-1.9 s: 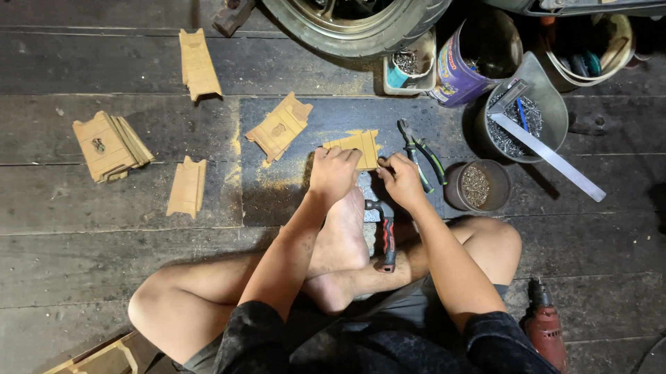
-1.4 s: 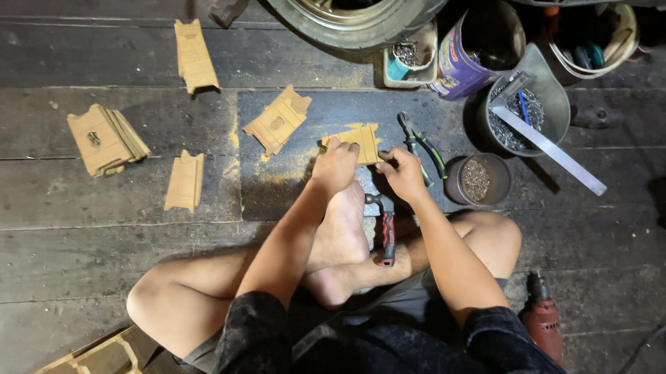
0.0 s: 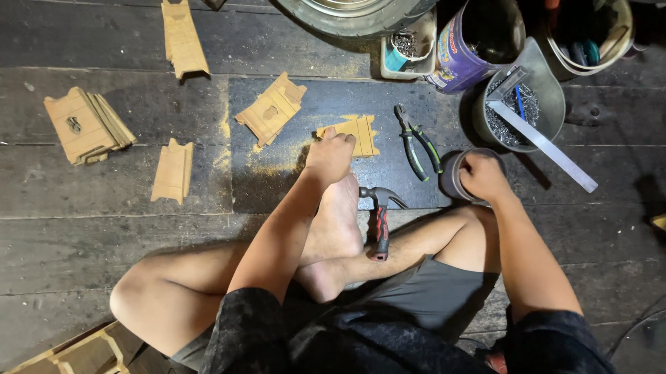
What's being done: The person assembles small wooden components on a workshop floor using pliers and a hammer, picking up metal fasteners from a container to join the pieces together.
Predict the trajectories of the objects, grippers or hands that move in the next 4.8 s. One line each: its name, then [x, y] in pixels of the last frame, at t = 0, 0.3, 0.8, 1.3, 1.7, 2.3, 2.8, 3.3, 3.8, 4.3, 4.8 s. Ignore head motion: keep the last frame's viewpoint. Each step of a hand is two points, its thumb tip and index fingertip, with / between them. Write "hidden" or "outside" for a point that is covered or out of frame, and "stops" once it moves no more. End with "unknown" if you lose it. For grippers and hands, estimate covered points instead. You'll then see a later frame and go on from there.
claw hammer with red and black handle: [381, 219] [381, 219] [381, 219] [381, 219] [381, 219] [381, 219] [389, 209] [394, 165] stops
right hand: [462, 170]/[465, 170] [474, 174]/[479, 173] [438, 152]/[435, 147] [378, 148]/[376, 145] [373, 149]/[378, 143] [370, 155]/[368, 144] [383, 227]/[388, 211] [386, 183]/[386, 158] [393, 187]/[388, 164] [392, 189]/[385, 168] [391, 188]/[388, 173]

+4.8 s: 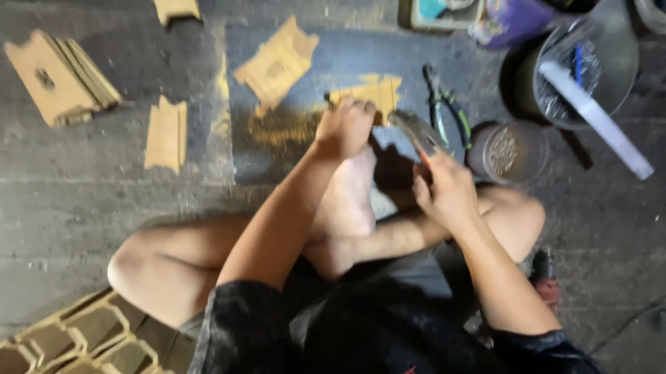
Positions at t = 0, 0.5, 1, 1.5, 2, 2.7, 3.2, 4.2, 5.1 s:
wooden assembly with keyhole cutout: [366, 101] [365, 101] [362, 110] [364, 120] [368, 112] stops
claw hammer with red and black handle: [421, 149] [416, 151] [407, 155] [415, 163] [419, 189] [429, 199] stops
left hand: [367, 125]/[369, 118] [367, 120]/[368, 116] [366, 130]/[367, 122] [366, 129]/[370, 122] [360, 130]/[369, 120] [343, 136]/[345, 120] [337, 131]/[348, 116] [340, 133]/[343, 127] [340, 134]/[346, 125]
right hand: [413, 177]/[411, 160] [410, 179]/[409, 158] [408, 179]/[404, 161] [414, 177]/[413, 167] [418, 208]/[418, 185] [504, 161]/[503, 161] [522, 148]/[524, 142] [364, 130]/[362, 117] [370, 130]/[368, 121]

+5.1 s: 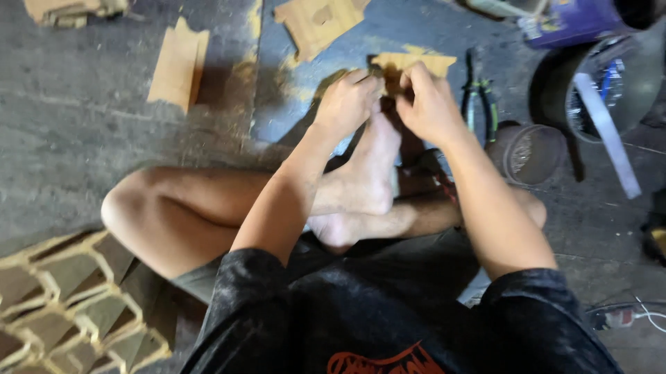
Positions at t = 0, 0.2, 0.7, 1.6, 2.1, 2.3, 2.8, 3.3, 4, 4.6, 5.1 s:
claw hammer with red and black handle: [442, 177] [442, 177] [442, 177] [442, 177] [442, 177] [442, 177] [442, 177] [442, 177] [444, 177] [417, 116] [432, 121]
left hand: [369, 96]/[378, 87] [372, 95]/[367, 94] [374, 98]/[373, 89] [371, 91]/[373, 60] [380, 99]/[376, 89] [380, 98]/[374, 91] [380, 97]/[374, 93] [379, 98]/[374, 93] [375, 90]/[374, 83] stops
right hand: [408, 97]/[410, 86] [494, 121]/[501, 116] [520, 155]/[517, 159] [529, 161]/[529, 158] [427, 98]/[429, 98] [395, 88]/[399, 86] [395, 91]/[400, 91] [392, 107]/[399, 92] [440, 189]/[449, 180] [412, 138]/[414, 107] [420, 141]/[426, 110]

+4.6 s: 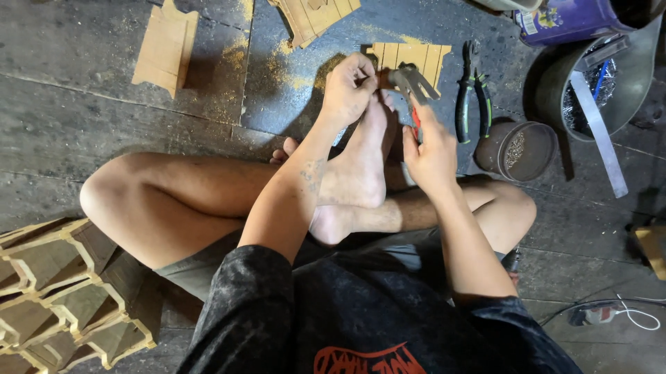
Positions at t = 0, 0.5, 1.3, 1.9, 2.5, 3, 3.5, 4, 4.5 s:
claw hammer with red and black handle: [415, 108] [431, 113] [424, 115] [414, 112] [421, 175] [424, 170] stops
left hand: [367, 82]/[373, 79] [366, 81]/[370, 76] [369, 79]/[369, 74] [369, 76]/[364, 75] [395, 96]/[415, 45] [397, 95]/[415, 32] [404, 98]/[413, 34] [406, 93]/[408, 34] [405, 94]/[406, 35]
right hand: [410, 129]/[413, 97] [417, 133]/[426, 101] [414, 131]/[419, 106] [412, 131]/[414, 114] [430, 188]/[425, 171] [507, 142]/[509, 139] [521, 149]/[515, 145] [525, 148]/[520, 141] [535, 153]/[549, 133]

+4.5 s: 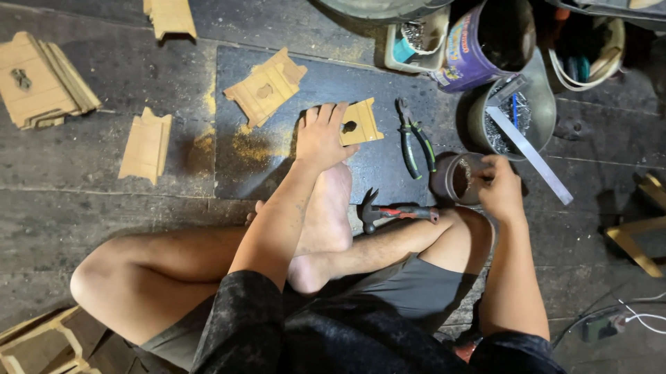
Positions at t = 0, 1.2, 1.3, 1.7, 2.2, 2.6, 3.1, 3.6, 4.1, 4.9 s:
claw hammer with red and black handle: [393, 212] [393, 212] [393, 212] [393, 212] [393, 212] [393, 212] [393, 212] [393, 212] [393, 212] [401, 176]
right hand: [477, 179]/[483, 161] [400, 138]/[408, 138] [441, 153]/[450, 147] [467, 179]/[469, 184] [463, 174]/[466, 172] [429, 156]/[427, 152] [362, 138]/[362, 135] [360, 141]/[363, 140] [371, 195]/[375, 174] [387, 195]/[390, 171]

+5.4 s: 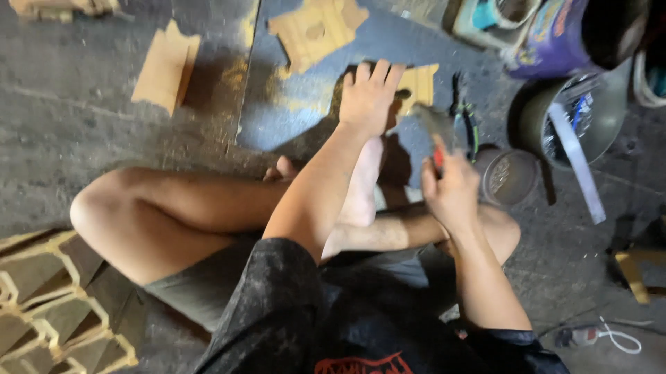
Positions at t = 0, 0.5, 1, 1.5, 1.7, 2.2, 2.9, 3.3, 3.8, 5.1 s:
wooden assembly with keyhole cutout: [403, 92] [403, 92] [403, 95] [403, 95] [404, 90] [404, 91] [401, 93] [439, 157] [390, 98] [380, 115]
claw hammer with red and black handle: [438, 148] [427, 143] [424, 142] [427, 144] [444, 153] [441, 148] [418, 209] [420, 214] [423, 219] [423, 219]
left hand: [378, 115]/[396, 71] [375, 109]/[394, 71] [375, 111]/[395, 74] [374, 110]/[394, 72] [372, 108]/[396, 68] [384, 105]/[394, 76] [410, 124]/[397, 70] [422, 193]/[430, 121] [324, 82]/[306, 16] [370, 137]/[396, 94]
right hand: [427, 165]/[431, 145] [420, 164]/[423, 161] [419, 166]/[422, 152] [421, 167]/[426, 161] [430, 163]/[432, 158] [423, 161]/[425, 163] [413, 214]/[416, 202] [402, 190]/[439, 144] [398, 134]/[415, 88] [479, 176]/[479, 168]

